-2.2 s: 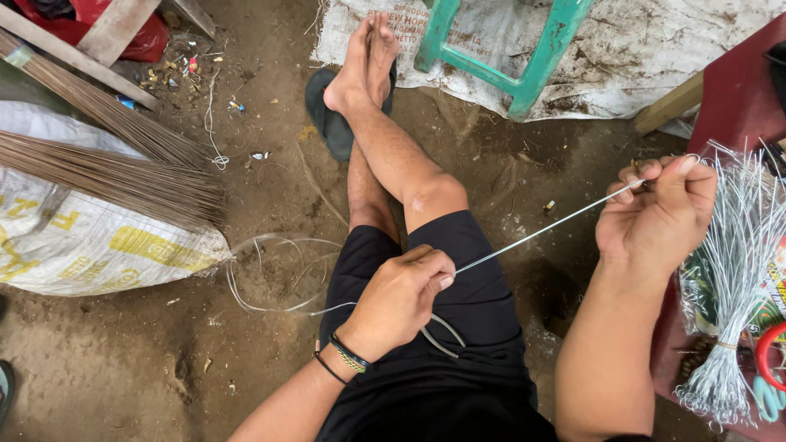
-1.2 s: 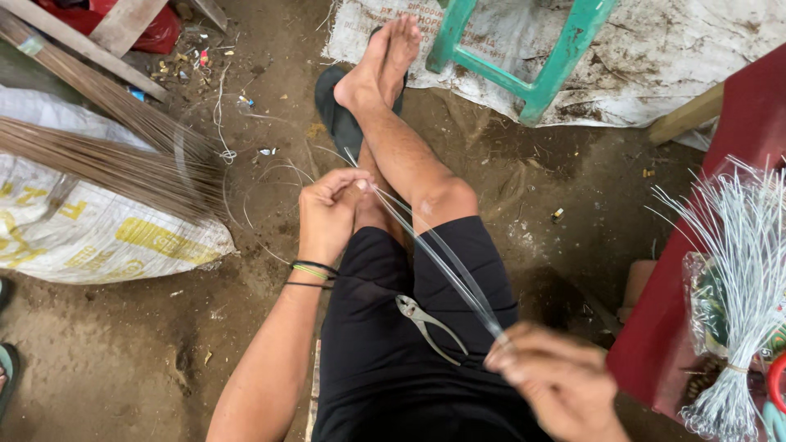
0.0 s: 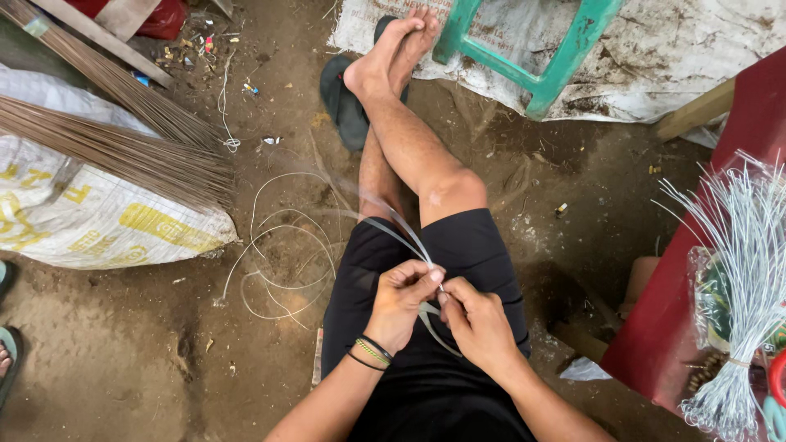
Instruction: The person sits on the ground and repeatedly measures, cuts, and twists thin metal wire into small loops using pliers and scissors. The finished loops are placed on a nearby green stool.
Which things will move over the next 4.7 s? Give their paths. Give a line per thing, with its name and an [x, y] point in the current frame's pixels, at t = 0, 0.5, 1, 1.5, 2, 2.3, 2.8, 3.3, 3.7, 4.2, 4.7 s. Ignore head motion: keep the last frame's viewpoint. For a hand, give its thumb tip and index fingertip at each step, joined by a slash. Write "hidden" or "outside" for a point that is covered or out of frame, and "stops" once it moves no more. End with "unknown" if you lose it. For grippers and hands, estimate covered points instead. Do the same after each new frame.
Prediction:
thin metal wire strands: [411, 246] [383, 235] [358, 230] [372, 230] [480, 170] [518, 225] [486, 247] [471, 266] [467, 295] [471, 315] [440, 222]
red-handled scissors: [777, 376] [777, 376] [777, 376] [777, 376] [777, 376] outside [671, 344] [497, 332] [488, 335] [491, 355] [618, 355]
left hand: [436, 273]/[440, 273] [364, 201]/[368, 199] [323, 161]/[333, 163] [344, 124]/[355, 126] [476, 184]/[487, 189] [511, 238]/[516, 244] [481, 256]/[481, 256] [464, 277]/[464, 279] [458, 305]/[463, 306] [462, 325]/[495, 300] [442, 237]/[462, 214]
right hand: [444, 297]/[442, 297] [442, 335]/[442, 337] [435, 360]/[435, 359] [418, 361]/[419, 349] [730, 378]/[729, 374] outside [707, 338]/[764, 322] [500, 344]/[463, 292] [460, 345]/[457, 304] [473, 351]/[462, 321] [606, 370]/[638, 342]

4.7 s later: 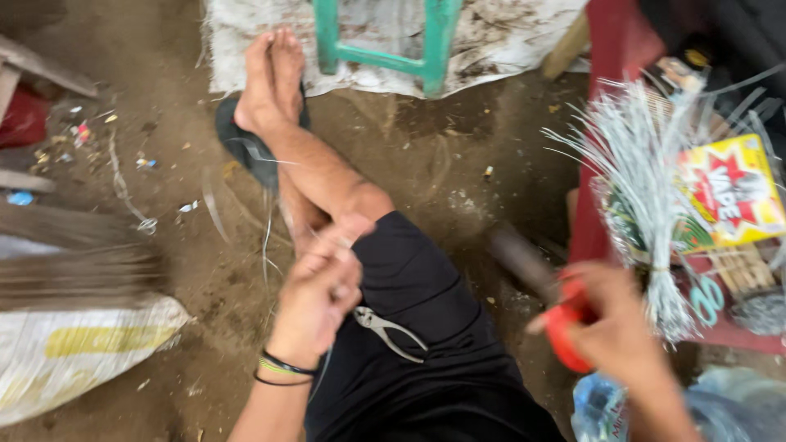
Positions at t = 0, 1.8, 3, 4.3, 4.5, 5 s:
thin metal wire strands: [344, 243] [367, 202] outside [322, 217] [331, 224] [336, 197]
red-handled scissors: [555, 301] [745, 206] stops
left hand: [351, 258]/[364, 227] [412, 207]/[420, 186] outside [325, 227]/[319, 227] [355, 247]/[348, 245] [283, 253]/[287, 248]

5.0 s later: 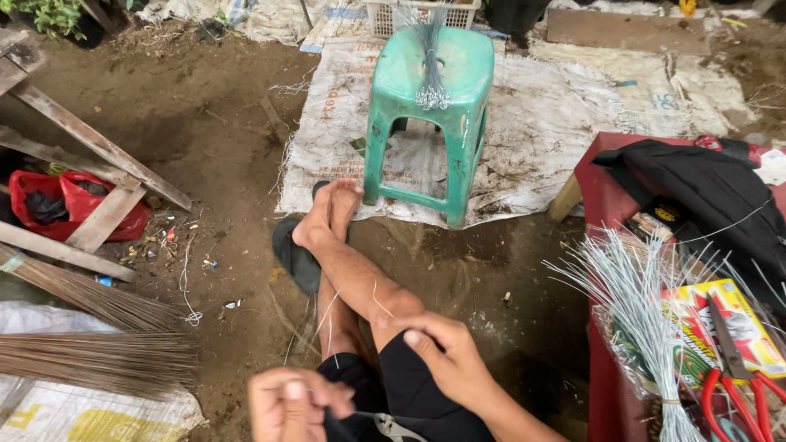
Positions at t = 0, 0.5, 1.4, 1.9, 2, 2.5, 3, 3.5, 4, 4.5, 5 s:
thin metal wire strands: [350, 331] [379, 327] [385, 316] [393, 331] [395, 333] [373, 355] [374, 370] [405, 370] [394, 386] [368, 386] [397, 412]
left hand: [294, 384]/[298, 378] [407, 385]/[396, 370] [373, 336]/[379, 319] [391, 348]/[384, 324] [392, 350]/[388, 330] [378, 367]/[364, 361] [377, 380]/[363, 379] [399, 385]/[384, 357] [387, 391]/[375, 387] [364, 386]/[338, 384] [402, 424]/[401, 409]
right hand: [406, 341]/[396, 330] [393, 368]/[379, 322] [429, 337]/[420, 323] [416, 339]/[408, 326] [416, 341]/[406, 329] [393, 383]/[387, 355] [393, 377]/[391, 367] [416, 369]/[422, 373] [397, 393]/[404, 391] [374, 402]/[379, 398] [407, 419]/[413, 413]

